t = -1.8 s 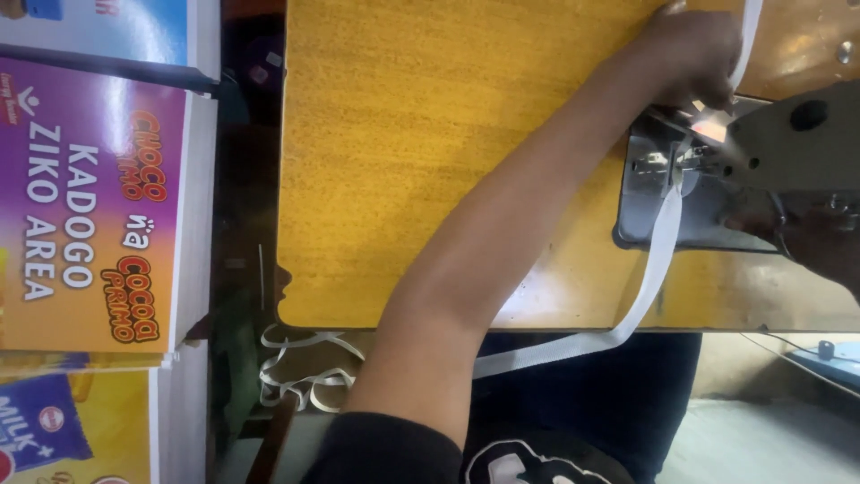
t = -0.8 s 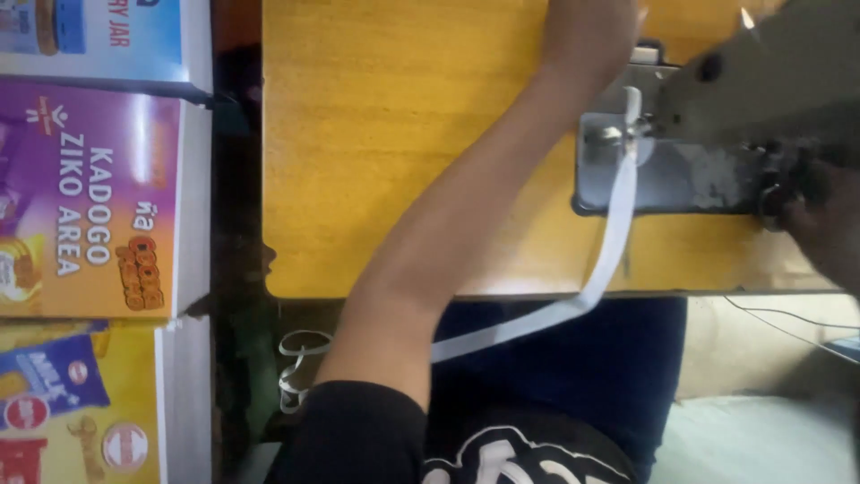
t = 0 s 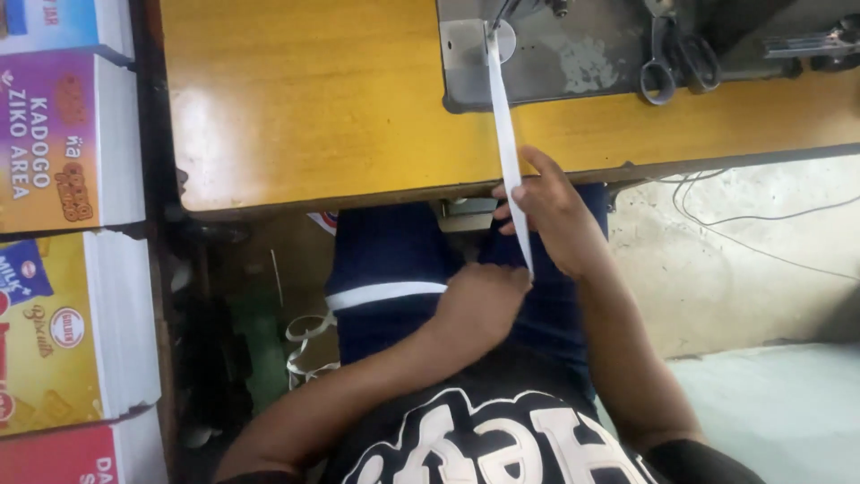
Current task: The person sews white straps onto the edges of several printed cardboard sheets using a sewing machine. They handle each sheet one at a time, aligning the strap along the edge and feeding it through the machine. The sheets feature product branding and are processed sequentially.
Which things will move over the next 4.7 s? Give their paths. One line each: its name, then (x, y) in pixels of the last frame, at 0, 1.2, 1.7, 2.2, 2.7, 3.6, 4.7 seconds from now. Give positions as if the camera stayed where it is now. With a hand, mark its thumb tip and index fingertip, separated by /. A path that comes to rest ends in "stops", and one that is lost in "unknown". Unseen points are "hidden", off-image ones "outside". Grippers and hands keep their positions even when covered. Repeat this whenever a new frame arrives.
long white strap: (511, 168) (507, 155) (508, 153) (507, 156) (506, 136) (513, 141) (525, 151)
left hand: (522, 284)/(509, 293) (514, 135)/(506, 97) (517, 160)/(506, 123) (524, 180)/(510, 152) (512, 148)/(505, 120) (512, 114)/(506, 81) outside
right hand: (518, 189)/(526, 147) (512, 200)/(514, 170) (520, 232)/(513, 191) (515, 227)/(509, 196) (520, 200)/(513, 163) (512, 200)/(506, 155) (519, 209)/(521, 181)

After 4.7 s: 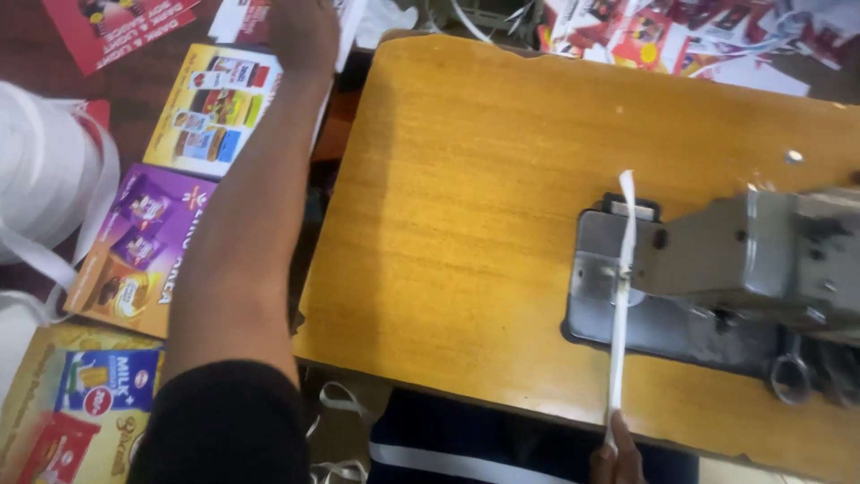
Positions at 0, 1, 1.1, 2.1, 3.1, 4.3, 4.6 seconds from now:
long white strap: (617, 370) (629, 418) (630, 415) (620, 400) (616, 393) stops
red Kenylon sachet sheet: (262, 16) (563, 458) (568, 466) (543, 399) (558, 398) (573, 343) (567, 340)
left hand: (337, 14)/(333, 17) outside/(612, 459) outside/(618, 461) (606, 397)/(615, 371) (615, 399)/(619, 364) (605, 376)/(606, 371) (602, 366)/(620, 364)
right hand: (605, 447)/(613, 418) outside/(628, 434) (648, 483)/(627, 427) (611, 468)/(616, 423) outside/(614, 439) (620, 431)/(619, 387) (614, 454)/(618, 408)

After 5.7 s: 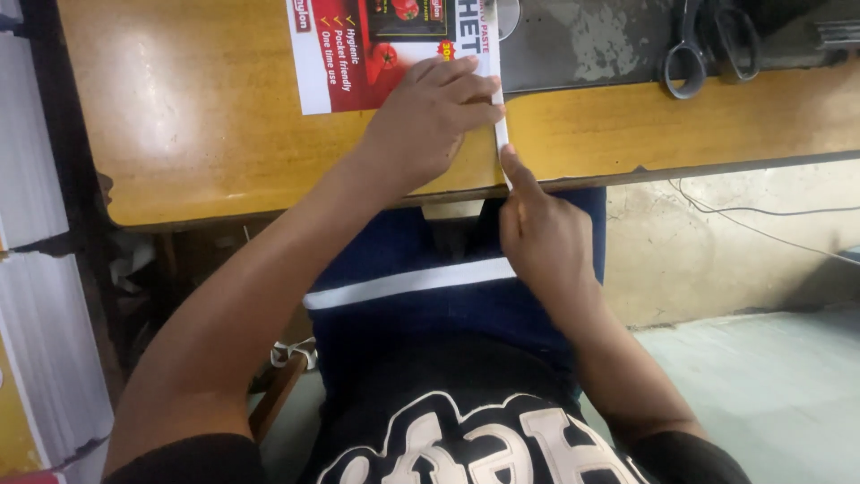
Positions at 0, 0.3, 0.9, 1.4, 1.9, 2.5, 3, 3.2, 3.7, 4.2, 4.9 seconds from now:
long white strap: (501, 130) (502, 108) (496, 70) (504, 140) (505, 151) (496, 125) (505, 124) (504, 125) (505, 130) (506, 158) (509, 152)
red Kenylon sachet sheet: (394, 24) outside outside outside stops
blue and yellow Zesta sheet: hidden hidden hidden hidden hidden hidden outside outside outside (402, 166) (410, 159)
left hand: (461, 122)/(498, 114) (457, 99)/(498, 93) (456, 58)/(488, 50) (498, 102)/(495, 99) (512, 127)/(500, 101) (377, 159)/(370, 117) outside outside outside (518, 231)/(495, 214) (493, 170)/(484, 155)
right hand: (516, 199)/(507, 151) (518, 173)/(508, 126) (511, 133)/(500, 90) (517, 222)/(514, 174) (514, 235)/(511, 186) (508, 238)/(500, 190) (515, 238)/(513, 188) (514, 240)/(513, 187) (512, 244)/(511, 193) (527, 235)/(514, 189) (518, 240)/(518, 194)

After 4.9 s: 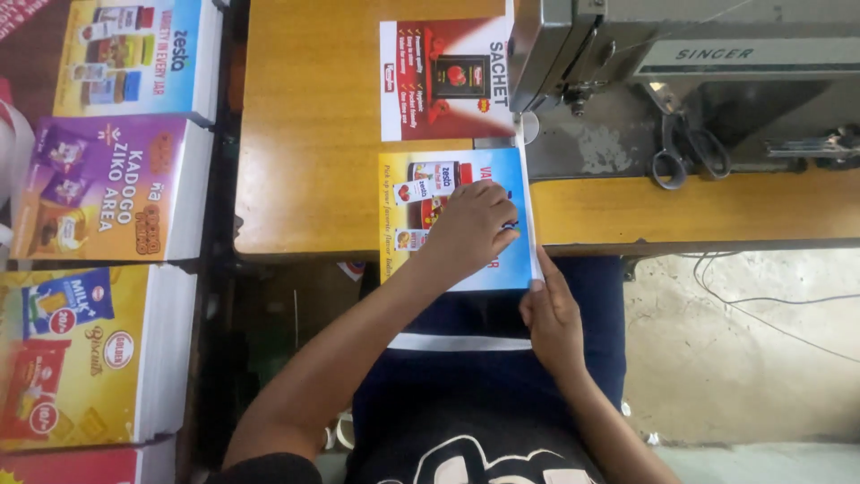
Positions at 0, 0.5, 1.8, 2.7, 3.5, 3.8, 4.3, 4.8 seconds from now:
long white strap: (529, 215) (531, 205) (526, 215) (522, 187) (524, 196) (525, 208) (524, 208) (518, 191)
blue and yellow Zesta sheet: (454, 219) (455, 217) (450, 219) (449, 183) (446, 168) (447, 170) (446, 161) (444, 127)
left hand: (517, 232)/(511, 222) (521, 224)/(519, 206) (539, 234)/(527, 193) (527, 200)/(520, 164) (529, 206)/(523, 173) (531, 223)/(525, 185) (526, 227)/(523, 195) (499, 195)/(517, 193)
right hand: (537, 281)/(536, 248) (541, 266)/(538, 236) (530, 280)/(524, 247) (531, 243)/(528, 218) (537, 278)/(528, 237) (538, 282)/(525, 240) (537, 274)/(528, 235) (531, 228)/(519, 197)

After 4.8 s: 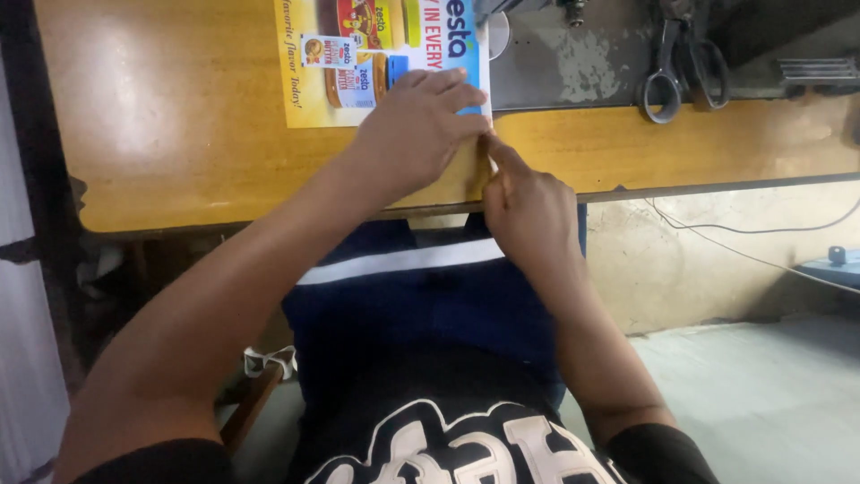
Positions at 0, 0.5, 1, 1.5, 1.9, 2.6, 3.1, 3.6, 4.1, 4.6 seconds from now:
long white strap: (486, 128) (486, 97) (489, 64) (492, 90) (495, 140) (488, 141) (492, 146) (490, 145) (485, 135) (482, 146)
blue and yellow Zesta sheet: (383, 34) outside outside outside outside stops
left hand: (462, 133)/(485, 129) (450, 80)/(479, 81) (458, 54)/(480, 44) (482, 83)/(497, 72) (494, 96)/(486, 87) (492, 108)/(488, 96) (512, 189)/(496, 152) (506, 179)/(495, 145) (495, 178)/(486, 140) outside
right hand: (503, 180)/(489, 136) (499, 134)/(487, 94) (493, 98)/(484, 51) (497, 110)/(489, 91) (505, 216)/(502, 171) (498, 220)/(495, 177) (499, 247)/(493, 202) (497, 241)/(493, 195) (492, 241)/(487, 195) (489, 247)/(493, 199)

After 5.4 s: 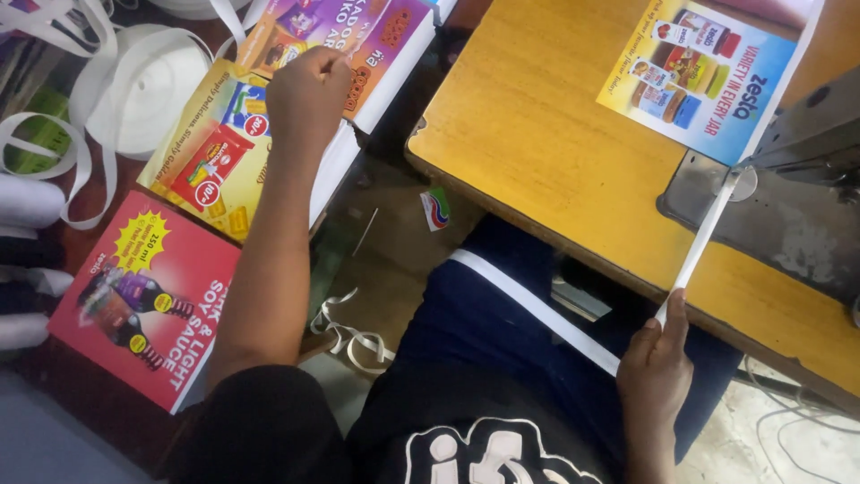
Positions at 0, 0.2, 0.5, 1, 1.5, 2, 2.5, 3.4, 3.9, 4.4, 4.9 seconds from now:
long white strap: (699, 245) (699, 244) (698, 246) (686, 259) (698, 270) (697, 272) (700, 264) (694, 264) (692, 258) (695, 256) (699, 248)
purple and orange Kadogo sheet: (329, 34) (329, 31) (476, 97) (606, 195) (613, 220) (606, 222) (605, 219) (607, 206) (607, 202) (602, 205) (603, 197)
left hand: (342, 61)/(345, 72) (364, 66)/(348, 61) (494, 159)/(488, 176) (648, 293)/(630, 279) (676, 328)/(659, 294) (673, 281)/(669, 257) (681, 269)/(701, 239) (684, 248)/(727, 226) (690, 266)/(703, 232) (687, 275)/(699, 236) (687, 266)/(703, 226)
right hand: (655, 325)/(681, 291) (656, 323)/(681, 291) (653, 325)/(680, 292) (660, 316)/(682, 289) (686, 315)/(694, 287) (677, 318)/(690, 288) (674, 320)/(687, 290) (663, 322)/(683, 294) (654, 337)/(675, 296) (657, 332)/(678, 296) (662, 326)/(683, 290)

